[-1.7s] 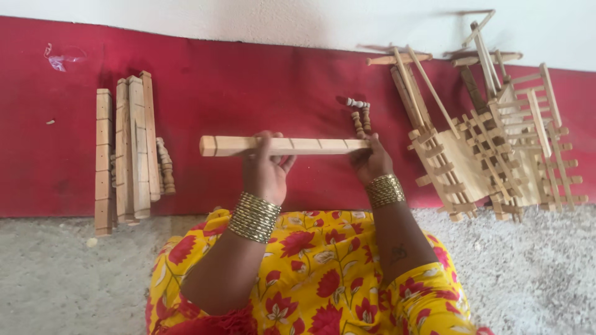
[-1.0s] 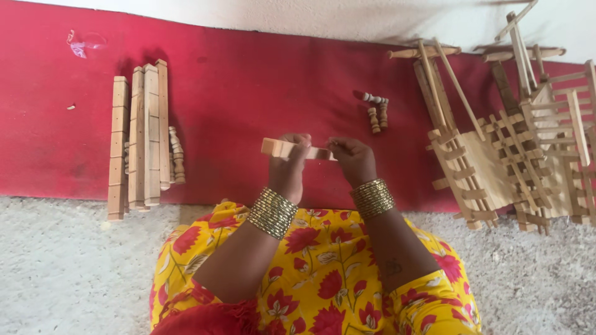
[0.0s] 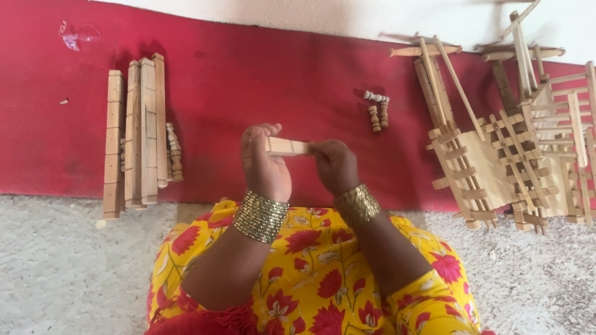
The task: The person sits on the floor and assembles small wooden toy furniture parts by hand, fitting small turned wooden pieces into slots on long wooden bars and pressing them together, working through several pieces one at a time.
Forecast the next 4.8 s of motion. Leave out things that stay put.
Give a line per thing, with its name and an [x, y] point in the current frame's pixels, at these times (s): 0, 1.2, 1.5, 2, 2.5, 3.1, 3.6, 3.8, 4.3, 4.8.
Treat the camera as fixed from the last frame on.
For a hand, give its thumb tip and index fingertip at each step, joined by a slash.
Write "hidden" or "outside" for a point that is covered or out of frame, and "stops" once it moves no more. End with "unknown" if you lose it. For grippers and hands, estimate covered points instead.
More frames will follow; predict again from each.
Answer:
long grooved wooden bar: [298, 148] [304, 154] [311, 157] [296, 153] [248, 132] [252, 106] [319, 156] [337, 180] [200, 123] [178, 132]
left hand: [259, 131]/[264, 132] [267, 142]/[267, 136] [275, 153]/[276, 148] [247, 142]/[267, 139] [164, 128]/[195, 107] [265, 105]/[276, 105] [328, 154]/[334, 162] [346, 170]/[349, 188] [219, 132]/[206, 127] [196, 146]/[187, 145]
right hand: [319, 152]/[315, 147] [312, 165]/[318, 139] [285, 180]/[301, 149] [293, 165]/[294, 151] [322, 153]/[322, 146] [297, 177]/[294, 186] [326, 146]/[334, 123] [354, 122]/[356, 108] [224, 136]/[214, 132] [193, 162]/[189, 159]

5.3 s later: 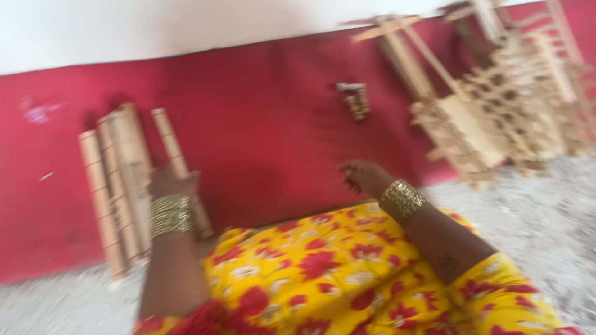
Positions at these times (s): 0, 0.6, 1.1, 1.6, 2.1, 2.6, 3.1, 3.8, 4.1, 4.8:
small turned wooden spindle: [354, 108] [354, 108] [344, 123] [310, 146] [314, 175] [302, 157] [304, 161] [311, 164] [302, 163] [305, 165]
left hand: [197, 171]/[167, 163] [330, 123]/[329, 119] [338, 112]/[338, 114] [301, 131]/[311, 138] [305, 162]/[315, 165] [296, 147]/[306, 160] [293, 151]/[302, 159] [304, 154]/[314, 163] [290, 153]/[302, 161] [296, 154]/[310, 162]
right hand: [344, 172]/[336, 170] [366, 126]/[361, 118] [348, 128]/[339, 118] [319, 146]/[312, 145] [320, 167]/[320, 161] [310, 166]/[309, 163] [307, 170]/[305, 167] [317, 154]/[316, 151] [308, 170]/[308, 168] [310, 165]/[308, 163]

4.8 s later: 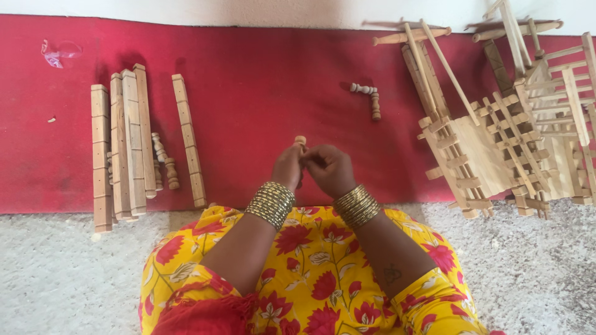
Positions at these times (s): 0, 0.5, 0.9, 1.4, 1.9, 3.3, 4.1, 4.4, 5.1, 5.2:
small turned wooden spindle: [300, 158] [297, 156] [298, 143] [312, 151] [299, 139] [299, 146] [312, 149] [319, 152] [316, 151] [312, 151]
left hand: [295, 146]/[308, 157] [289, 143]/[301, 144] [294, 125]/[299, 138] [307, 136]/[318, 149] [292, 126]/[305, 133] [297, 135]/[308, 139] [303, 138]/[316, 136] [314, 139]/[328, 142] [312, 143]/[325, 138] [310, 139]/[324, 136]
right hand: [306, 160]/[305, 157] [306, 162]/[302, 159] [303, 152]/[301, 149] [321, 141]/[319, 139] [310, 149]/[306, 146] [304, 146]/[306, 143] [316, 140]/[319, 138] [331, 132]/[330, 131] stops

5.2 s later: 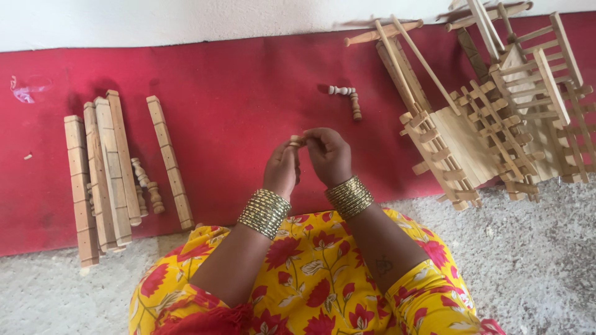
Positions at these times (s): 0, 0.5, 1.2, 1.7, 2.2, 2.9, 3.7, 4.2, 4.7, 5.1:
small turned wooden spindle: [296, 158] [299, 160] [298, 154] [303, 153] [306, 154] [285, 149] [270, 152] [270, 147] [280, 143] [279, 150]
left hand: [292, 147]/[307, 142] [296, 152]/[307, 159] [304, 149]/[307, 145] [305, 153]/[308, 156] [308, 154]/[309, 146] [276, 139]/[288, 134] [283, 142]/[279, 141] [283, 139]/[278, 136] [281, 143]/[281, 138] [269, 145]/[271, 140]
right hand: [312, 140]/[310, 135] [311, 142]/[308, 140] [314, 140]/[312, 139] [316, 138]/[313, 135] [315, 139]/[312, 136] [292, 152]/[292, 144] [282, 170]/[282, 162] [286, 158]/[286, 145] [297, 151]/[294, 144] [290, 159]/[285, 151]

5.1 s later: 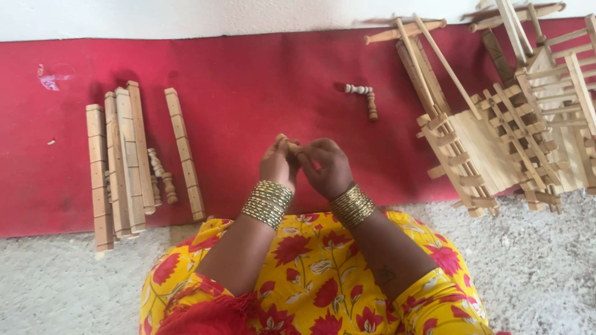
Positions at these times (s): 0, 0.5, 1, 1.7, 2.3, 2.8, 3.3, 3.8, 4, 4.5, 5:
small turned wooden spindle: [292, 147] [296, 147] [289, 144] [293, 146] [292, 151] [304, 153] [301, 140] [303, 150] [296, 149] [313, 158] [311, 157]
left hand: [283, 142]/[285, 137] [289, 139]/[291, 137] [279, 135]/[284, 138] [285, 141]/[281, 135] [295, 150]/[282, 141] [300, 152]/[286, 142] [296, 136]/[288, 129] [298, 145]/[305, 142] [288, 140]/[298, 138] [306, 144]/[317, 147] [307, 143]/[317, 150]
right hand: [303, 156]/[299, 148] [314, 145]/[312, 143] [307, 152]/[304, 146] [317, 143]/[318, 140] [312, 152]/[309, 150] [322, 146]/[318, 146] [326, 139]/[323, 136] [313, 148]/[312, 143] [302, 158]/[298, 152] [327, 137]/[322, 131] [324, 143]/[320, 138]

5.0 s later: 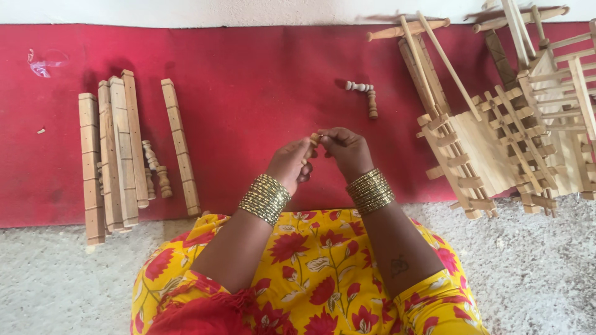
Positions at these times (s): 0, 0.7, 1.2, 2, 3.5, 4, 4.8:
small turned wooden spindle: [309, 154] [298, 152] [288, 146] [323, 157] hidden hidden [172, 166]
left hand: [306, 140]/[315, 146] [291, 138]/[302, 138] [285, 130]/[289, 141] [318, 154]/[332, 156] [186, 129]/[183, 125] [191, 139]/[181, 139] [328, 134]/[329, 124]
right hand: [323, 140]/[319, 135] [303, 153]/[299, 147] [296, 160]/[292, 156] [328, 137]/[322, 123] [212, 155]/[205, 150] [195, 151]/[188, 145] [374, 126]/[369, 117]

